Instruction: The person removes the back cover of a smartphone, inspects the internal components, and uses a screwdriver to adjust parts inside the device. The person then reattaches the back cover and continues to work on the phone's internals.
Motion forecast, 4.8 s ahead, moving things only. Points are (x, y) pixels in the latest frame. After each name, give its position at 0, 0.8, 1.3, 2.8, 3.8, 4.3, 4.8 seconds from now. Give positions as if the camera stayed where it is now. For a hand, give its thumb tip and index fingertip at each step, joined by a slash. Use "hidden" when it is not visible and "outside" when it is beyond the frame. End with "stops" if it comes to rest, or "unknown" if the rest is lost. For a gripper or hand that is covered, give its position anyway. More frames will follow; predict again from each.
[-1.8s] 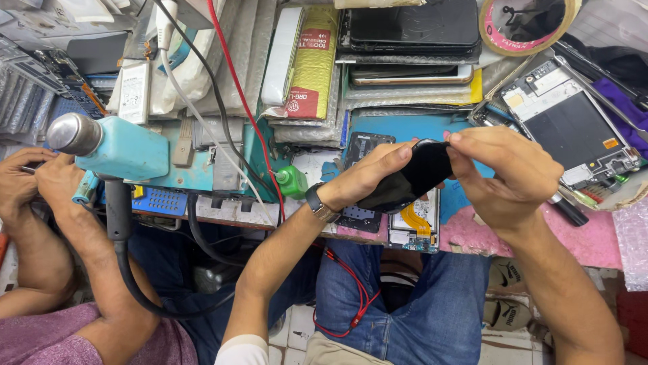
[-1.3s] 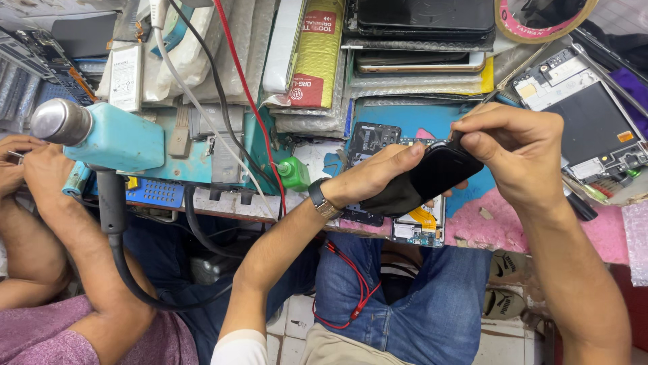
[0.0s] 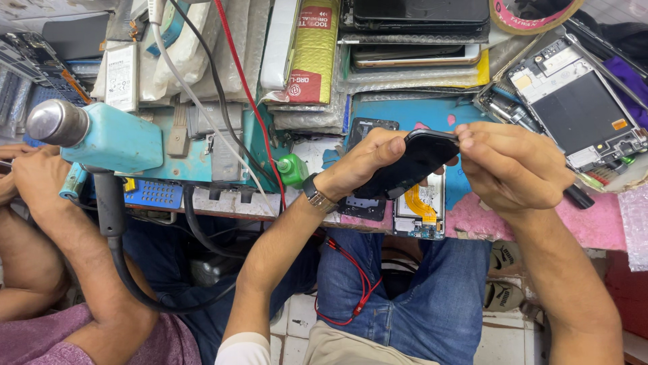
black smartphone: (410, 165) (412, 147) (410, 136) (413, 140) (419, 142) stops
left hand: (396, 142)/(442, 153) (397, 132)/(436, 101) (412, 139)/(410, 81) (409, 137)/(404, 82) (411, 139)/(405, 85) (404, 131)/(406, 83) (403, 130)/(405, 87)
right hand: (460, 139)/(470, 141) (457, 118)/(463, 109) (412, 179)/(422, 93) (413, 163)/(413, 105) (419, 164)/(414, 109) (420, 164)/(415, 111) (425, 158)/(418, 118)

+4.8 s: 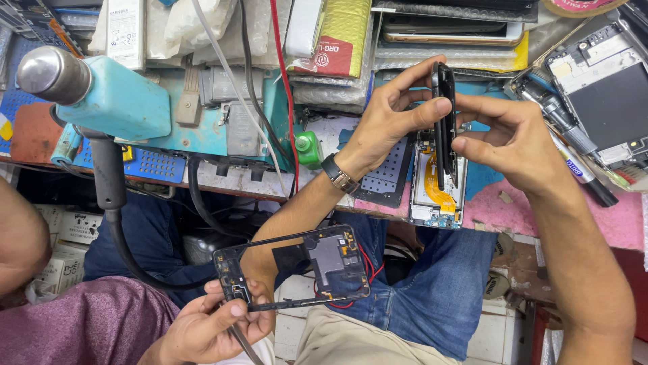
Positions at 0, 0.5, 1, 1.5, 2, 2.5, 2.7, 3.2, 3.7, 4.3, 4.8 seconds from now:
black smartphone: (444, 127) (438, 123) (447, 113) (450, 125) (458, 122) outside outside outside stops
black plastic phone mid-frame: (292, 271) (292, 271) (292, 271) (292, 271) (292, 271) (292, 271) (292, 271) (292, 271) (367, 251) (484, 174) (548, 189)
left hand: (441, 110)/(441, 61) (437, 109)/(439, 57) (446, 141)/(460, 61) (426, 137)/(464, 61) (431, 141)/(459, 51) (417, 75)/(431, 54) (417, 77)/(433, 62) (421, 80)/(436, 63) (427, 86)/(444, 74) (444, 113)/(458, 100) (453, 168)/(464, 159)
right hand: (458, 143)/(452, 98) (443, 150)/(448, 90) (435, 168)/(475, 90) (420, 184)/(491, 96) (436, 171)/(498, 89) (467, 27)/outside outside (427, 133)/(427, 96) (438, 242)/(440, 211) (564, 203)/(555, 175) (550, 225)/(583, 156)

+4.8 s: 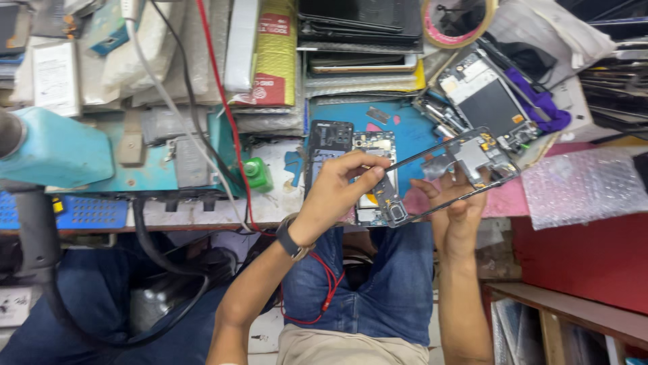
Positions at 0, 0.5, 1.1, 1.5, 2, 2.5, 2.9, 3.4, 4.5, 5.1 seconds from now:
black plastic phone mid-frame: (446, 177) (433, 199) (411, 190) (366, 175) (355, 178) (363, 184) (369, 195) (380, 202) outside outside
opened smartphone with orange flex cable: (376, 172) (376, 172) (376, 172) (376, 172) (361, 179) (370, 183) (374, 193) (384, 201) (375, 364) outside
left hand: (381, 174)/(388, 165) (387, 246)/(386, 222) (352, 234)/(352, 218) (335, 227)/(330, 206) (348, 229)/(339, 204) (353, 231)/(363, 210) (355, 235)/(365, 225) (371, 273)/(346, 211) outside/(353, 342) outside
right hand: (459, 207)/(472, 149) (478, 206)/(433, 160) (400, 194)/(428, 161) (348, 177)/(381, 147) (339, 184)/(369, 151) (377, 191)/(374, 165) (388, 234)/(388, 221) (402, 236)/(404, 226) (392, 362)/(385, 349) outside/(377, 363)

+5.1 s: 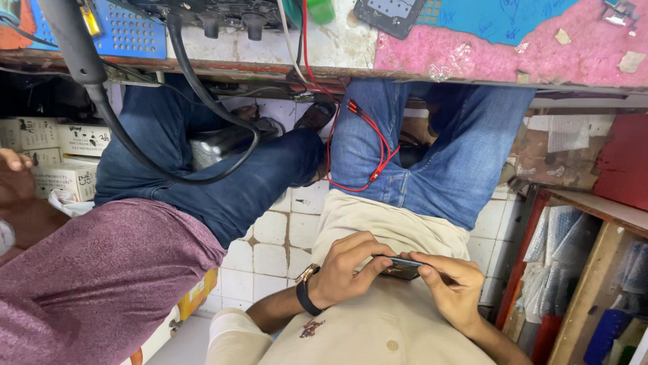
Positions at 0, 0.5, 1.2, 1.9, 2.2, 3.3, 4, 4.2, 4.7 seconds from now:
black plastic phone mid-frame: (402, 266) (390, 248) (383, 255) (386, 269) (390, 282) (383, 275) (379, 275) stops
opened smartphone with orange flex cable: (402, 266) (390, 248) (383, 255) (386, 269) (390, 282) (383, 275) (379, 275) stops
left hand: (390, 262)/(388, 253) (379, 220)/(386, 211) (385, 231)/(388, 229) (354, 260)/(357, 254) (379, 285)/(380, 273) (362, 283)/(363, 266) (369, 279)/(368, 271) stops
right hand: (420, 266)/(414, 253) (410, 238)/(395, 231) (397, 261)/(382, 250) (408, 277)/(398, 266) (401, 290)/(395, 274) (407, 292)/(398, 277) (388, 283)/(397, 284) (382, 282)/(376, 267) (382, 284)/(376, 270)

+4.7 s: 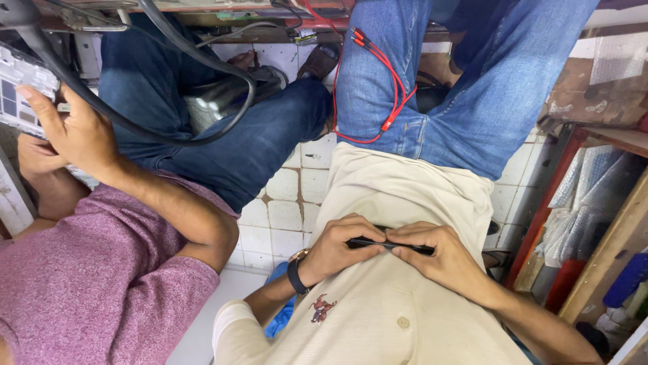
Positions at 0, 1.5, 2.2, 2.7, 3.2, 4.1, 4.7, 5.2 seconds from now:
black plastic phone mid-frame: (390, 244) (415, 233) (397, 235) (399, 229) (395, 230) (402, 230) stops
opened smartphone with orange flex cable: (390, 244) (415, 233) (397, 235) (399, 229) (395, 230) (402, 230) stops
left hand: (379, 251)/(381, 239) (388, 235)/(393, 221) (389, 237)/(388, 230) (392, 229)/(395, 221) (373, 224)/(376, 215) (374, 221)/(377, 213) (372, 219)/(375, 211) (368, 222)/(372, 213)
right hand: (395, 252)/(388, 237) (413, 212)/(397, 219) (417, 243)/(414, 229) (414, 235)/(413, 221) (414, 236)/(413, 221) (422, 232)/(420, 217) (436, 232)/(434, 220) (443, 240)/(442, 224)

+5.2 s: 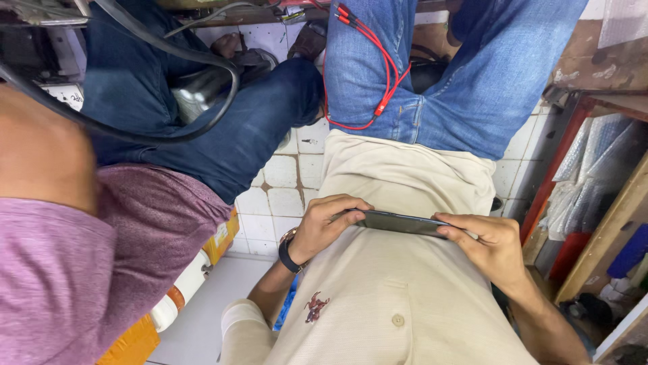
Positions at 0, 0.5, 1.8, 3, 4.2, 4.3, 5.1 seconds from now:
black plastic phone mid-frame: (402, 223) (397, 224) (400, 237) (398, 219) (403, 205) stops
opened smartphone with orange flex cable: (402, 223) (397, 224) (400, 237) (398, 219) (403, 205) stops
left hand: (363, 216)/(367, 206) (367, 218)/(370, 208) (358, 236)/(362, 228) (354, 204)/(357, 196) (376, 174)/(386, 161) stops
right hand: (441, 230)/(439, 214) (428, 227)/(427, 215) (441, 249)/(440, 235) (442, 232)/(441, 214) (427, 202)/(373, 199) (427, 201)/(373, 199) (426, 207)/(376, 199)

